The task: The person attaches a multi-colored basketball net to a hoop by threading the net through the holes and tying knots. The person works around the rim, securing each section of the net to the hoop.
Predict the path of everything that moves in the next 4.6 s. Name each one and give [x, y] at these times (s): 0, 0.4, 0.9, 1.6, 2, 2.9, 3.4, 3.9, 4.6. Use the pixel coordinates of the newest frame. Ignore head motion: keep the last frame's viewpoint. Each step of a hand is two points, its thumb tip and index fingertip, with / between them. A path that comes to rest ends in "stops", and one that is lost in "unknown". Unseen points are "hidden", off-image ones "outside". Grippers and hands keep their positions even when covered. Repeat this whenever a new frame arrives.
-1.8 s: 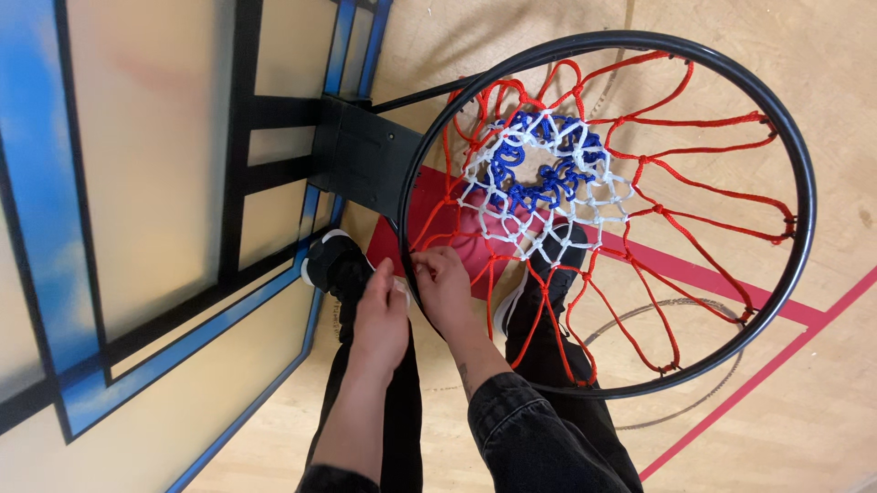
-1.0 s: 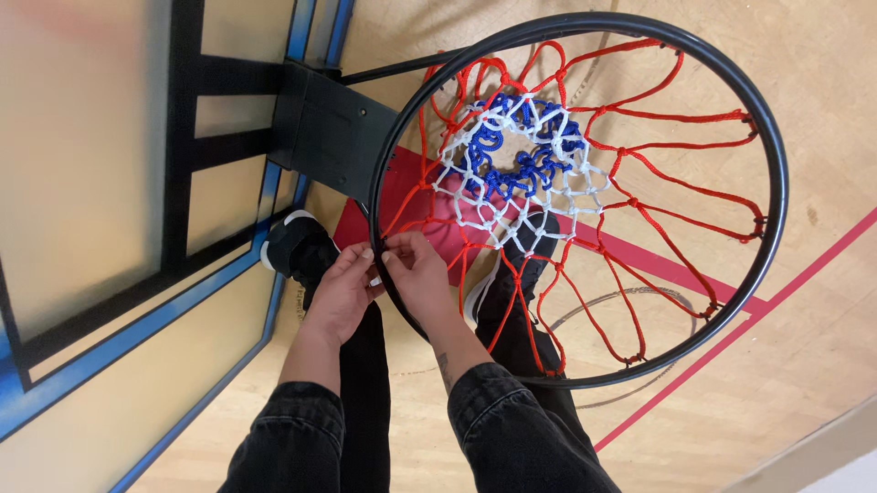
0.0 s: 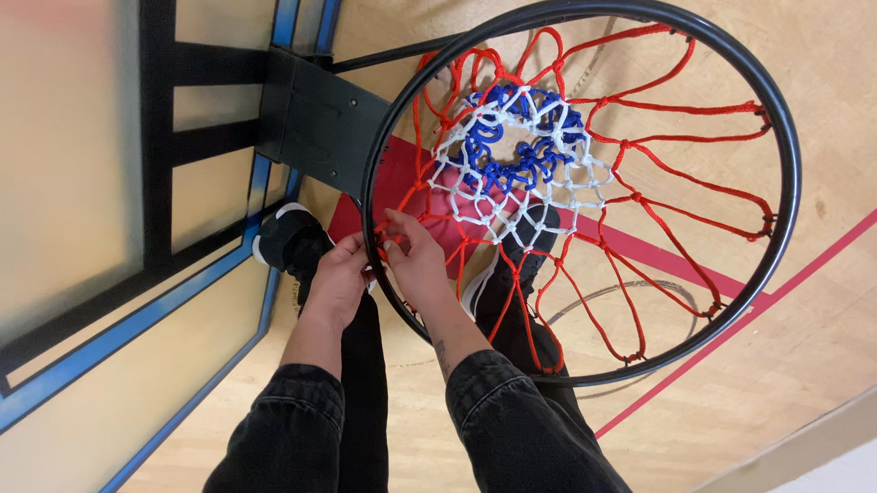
left hand: [378, 241]/[383, 235] [369, 247]/[377, 231] [386, 245]/[382, 242] [386, 252]/[385, 250] [387, 253]/[388, 252] [382, 252]/[375, 256] [384, 257]/[364, 250] [394, 281]/[386, 298] [397, 271]/[387, 278]
right hand: [386, 245]/[385, 211] [381, 241]/[370, 221] [381, 245]/[376, 226] [386, 227]/[380, 217] [390, 237]/[383, 225] [392, 246]/[389, 231] [400, 227]/[385, 201] [392, 216]/[389, 212] [412, 235]/[408, 240]

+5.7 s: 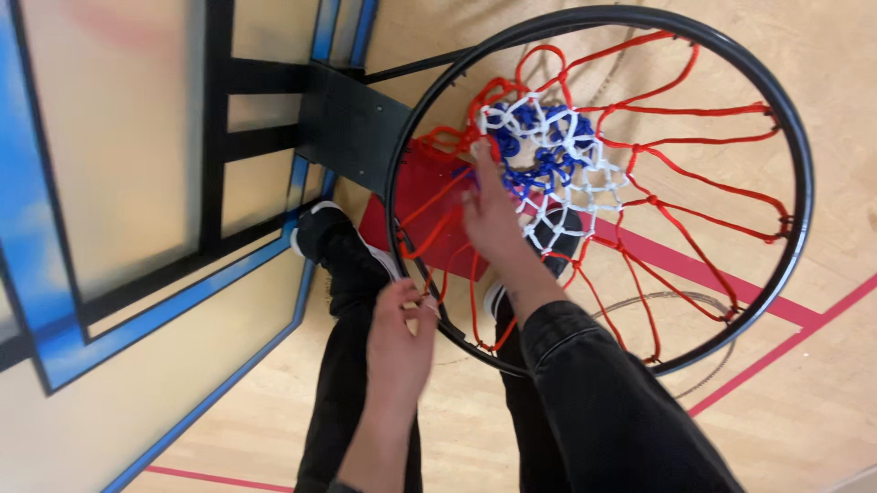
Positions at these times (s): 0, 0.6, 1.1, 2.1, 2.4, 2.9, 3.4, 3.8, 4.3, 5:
red, white and blue basketball net: [548, 167] [547, 148] [554, 153] [564, 169] [559, 161] [539, 155] [547, 161] [549, 162] [545, 163] [542, 165]
left hand: [434, 301]/[413, 282] [442, 276]/[422, 248] [440, 258]/[424, 236] [430, 249]/[421, 229] [434, 247]/[425, 228] [440, 240]/[437, 223] [462, 249]/[465, 217] [495, 264]/[502, 221] [438, 232]/[437, 200] [409, 213]/[410, 193]
right hand: [469, 197]/[478, 143] [522, 182]/[520, 136] [505, 185]/[515, 166] [513, 217]/[526, 218] [529, 170]/[527, 179] [659, 77]/[651, 98] [632, 150]/[613, 184] [527, 239]/[512, 222] [437, 193]/[445, 182] [407, 163]/[406, 156]

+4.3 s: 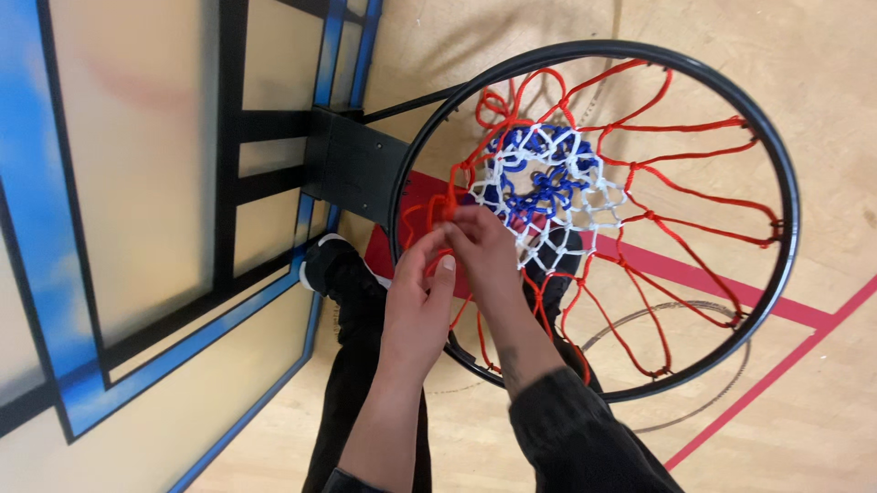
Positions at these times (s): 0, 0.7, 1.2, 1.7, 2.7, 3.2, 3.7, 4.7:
left hand: [451, 263]/[447, 232] [422, 246]/[420, 228] [423, 242]/[421, 227] [422, 236]/[423, 221] [427, 234]/[431, 222] [423, 235]/[428, 225] [429, 243]/[433, 234] [437, 241]/[440, 233]
right hand: [445, 225]/[451, 213] [412, 197]/[411, 190] [398, 192]/[394, 173] [404, 196]/[395, 178] [400, 193]/[395, 176] [411, 195]/[405, 180] [404, 194]/[401, 180] [401, 197]/[394, 176]

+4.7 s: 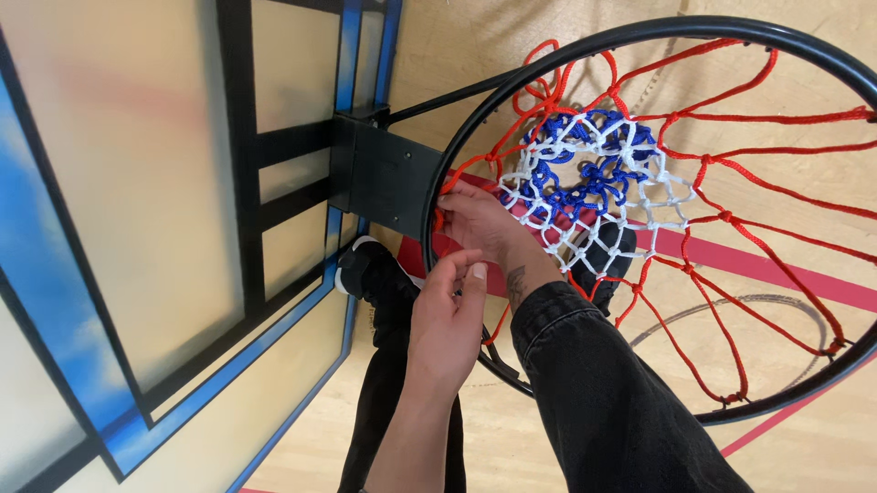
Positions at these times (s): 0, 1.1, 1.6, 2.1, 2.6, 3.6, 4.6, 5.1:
red, white and blue basketball net: [592, 188] [595, 189] [592, 190] [596, 190] [594, 187] [594, 193] [603, 188] [605, 173]
left hand: [478, 270]/[480, 255] [459, 276]/[442, 242] [440, 246]/[440, 217] [442, 226]/[446, 214] [444, 223]/[454, 217] [469, 246]/[481, 245] [484, 253]/[460, 215] [573, 240]/[572, 215]
right hand: [434, 203]/[427, 181] [446, 204]/[448, 197] [445, 207]/[443, 201] [447, 207]/[444, 200] [442, 205]/[441, 210] [469, 212]/[460, 165] [504, 193]/[512, 184] [572, 181]/[579, 162]

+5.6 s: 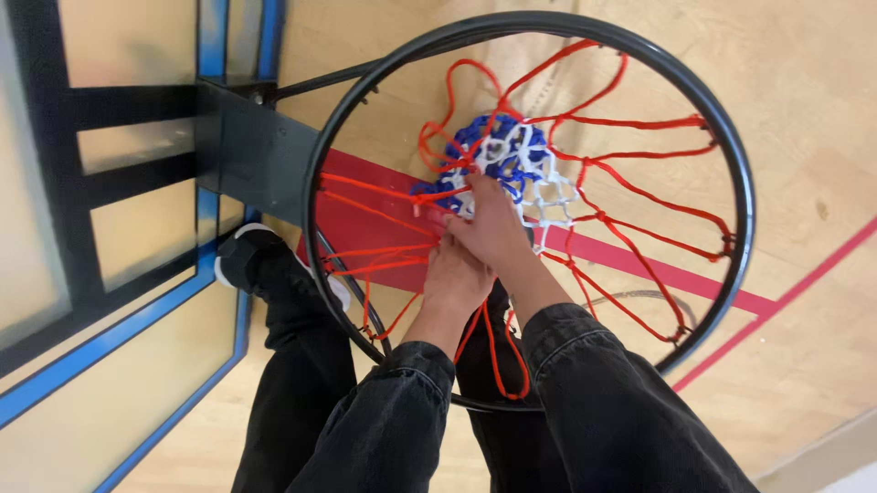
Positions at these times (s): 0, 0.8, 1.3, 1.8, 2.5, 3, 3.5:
red, white and blue basketball net: [504, 178] [491, 205] [497, 216] [496, 249] [547, 223] [539, 190] [533, 182]
left hand: [491, 259]/[478, 223] [454, 272]/[420, 222] [364, 292]/[350, 250] [282, 336]/[276, 294] [402, 280]/[381, 245] [518, 247]/[492, 202] [528, 239]/[490, 202]
right hand: [450, 220]/[465, 178] [566, 164]/[571, 137] [499, 256]/[503, 254] [639, 275]/[606, 287] [670, 208]/[665, 211] [720, 199]/[687, 206] [651, 180]/[616, 171]

